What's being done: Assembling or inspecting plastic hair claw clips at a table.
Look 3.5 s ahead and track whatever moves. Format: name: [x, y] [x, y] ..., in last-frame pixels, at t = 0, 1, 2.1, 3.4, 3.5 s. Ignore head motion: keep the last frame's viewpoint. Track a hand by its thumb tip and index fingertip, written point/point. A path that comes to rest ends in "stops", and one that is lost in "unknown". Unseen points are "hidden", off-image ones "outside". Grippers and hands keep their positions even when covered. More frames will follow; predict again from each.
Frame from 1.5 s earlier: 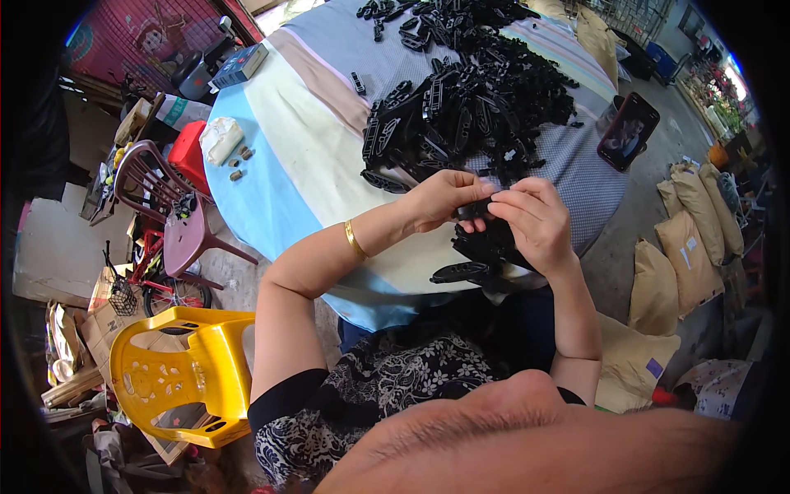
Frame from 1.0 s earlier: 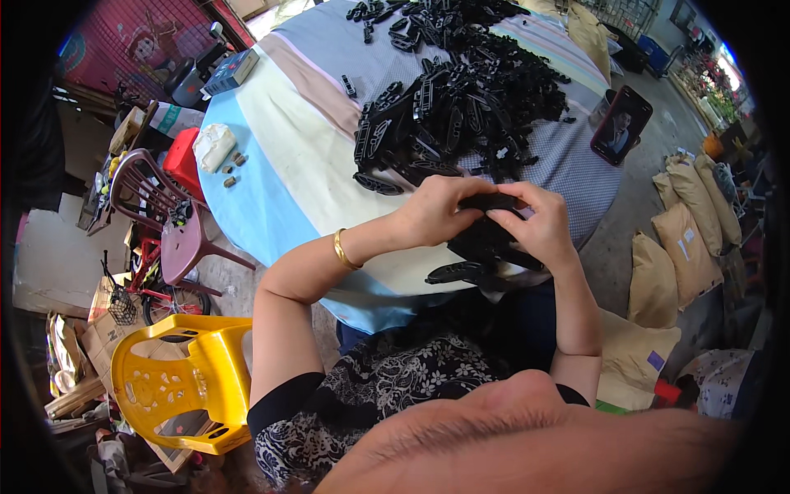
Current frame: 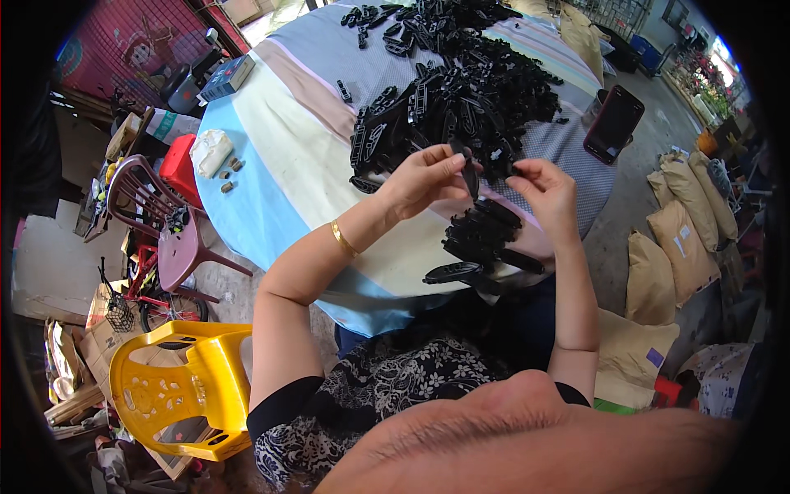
black plastic hair clip: [467, 169] [469, 203] [414, 234] stops
left hand: [456, 162]/[465, 157] [474, 184]/[486, 195] [446, 191]/[455, 177] [473, 194]/[479, 176] [473, 193]/[479, 175]
right hand: [508, 179]/[514, 164] [498, 207]/[492, 202] [506, 177]/[507, 160] [497, 194]/[498, 187] [497, 195]/[498, 187]

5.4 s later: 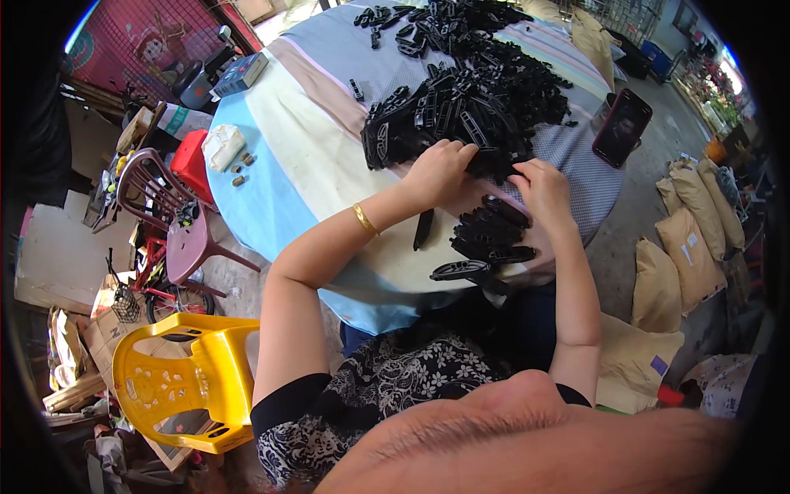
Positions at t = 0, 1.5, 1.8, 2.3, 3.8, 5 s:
black plastic hair clip: [484, 154] [493, 203] [469, 268] stops
black plastic hair clip: hidden hidden hidden [446, 143] [475, 201] [481, 224]
left hand: [460, 175]/[473, 150] [487, 212]/[491, 192] [442, 163]/[449, 144] [438, 154]/[440, 140] [480, 184]/[489, 198] [463, 180]/[476, 162]
right hand: [514, 176]/[518, 166] [509, 193]/[507, 180] [522, 183]/[527, 173] [527, 176]/[529, 168] [494, 200]/[490, 190] [503, 186]/[508, 174]

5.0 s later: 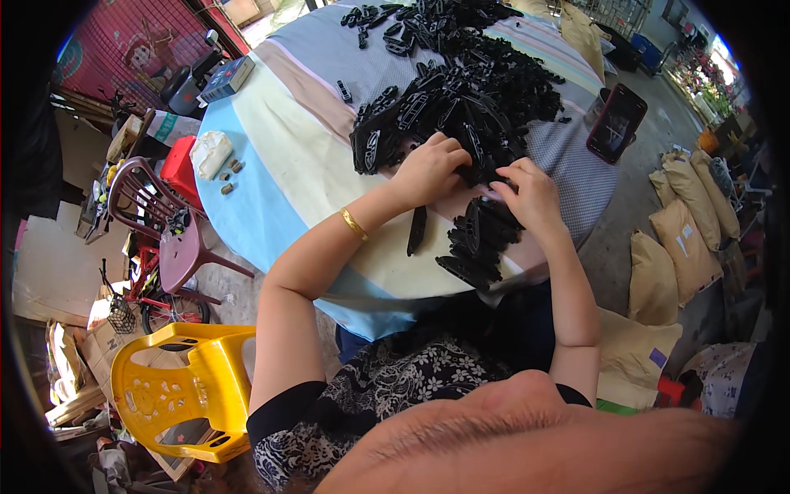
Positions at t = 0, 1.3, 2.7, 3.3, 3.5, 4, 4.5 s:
black plastic hair clip: [469, 170] [477, 184] [463, 193] [425, 254] stops
left hand: [454, 180]/[467, 161] [471, 193]/[477, 172] [454, 202]/[465, 186] [460, 170]/[487, 153] [457, 164]/[479, 141] [474, 165]/[479, 155] [478, 170]/[489, 160]
right hand: [495, 185]/[500, 173] [496, 187]/[498, 184] [511, 172]/[510, 158] [499, 182]/[499, 167] [510, 174]/[510, 157] [502, 177]/[504, 169] [505, 180]/[504, 174]

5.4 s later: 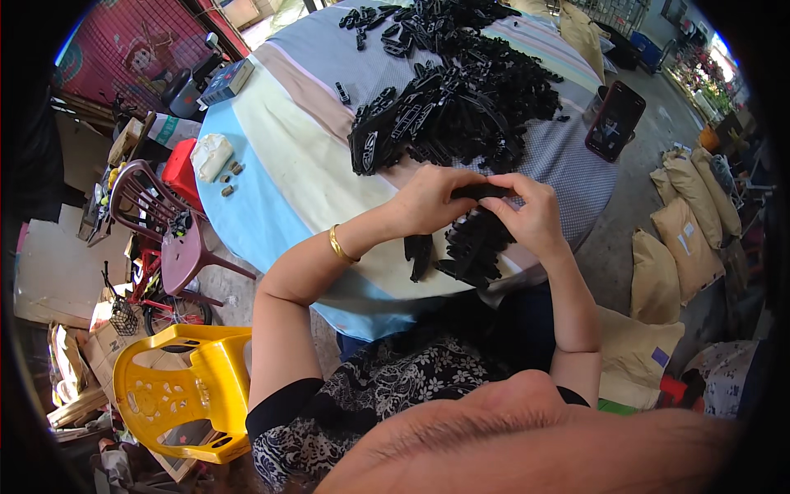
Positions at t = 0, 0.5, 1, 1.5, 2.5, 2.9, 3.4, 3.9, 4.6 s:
black plastic hair clip: [481, 191] [440, 227] stops
black plastic hair clip: hidden hidden [452, 135] [477, 183] [479, 195] [513, 243] stops
black plastic hair clip: hidden hidden hidden hidden hidden hidden hidden [470, 169] [476, 193]
left hand: [470, 206]/[483, 184] [442, 165]/[457, 152] [447, 143]/[453, 125] [465, 156]/[484, 157] [472, 213]/[487, 186] [462, 161]/[457, 138] [419, 138]/[424, 131] [466, 160]/[484, 156] [473, 171]/[487, 184]
right hand: [485, 201]/[490, 178] [503, 176]/[506, 163] [497, 176]/[498, 166] [497, 185]/[500, 173] [491, 202]/[493, 179] [495, 175]/[497, 161] [509, 169]/[507, 160] [504, 172]/[507, 161] [496, 192]/[498, 182]

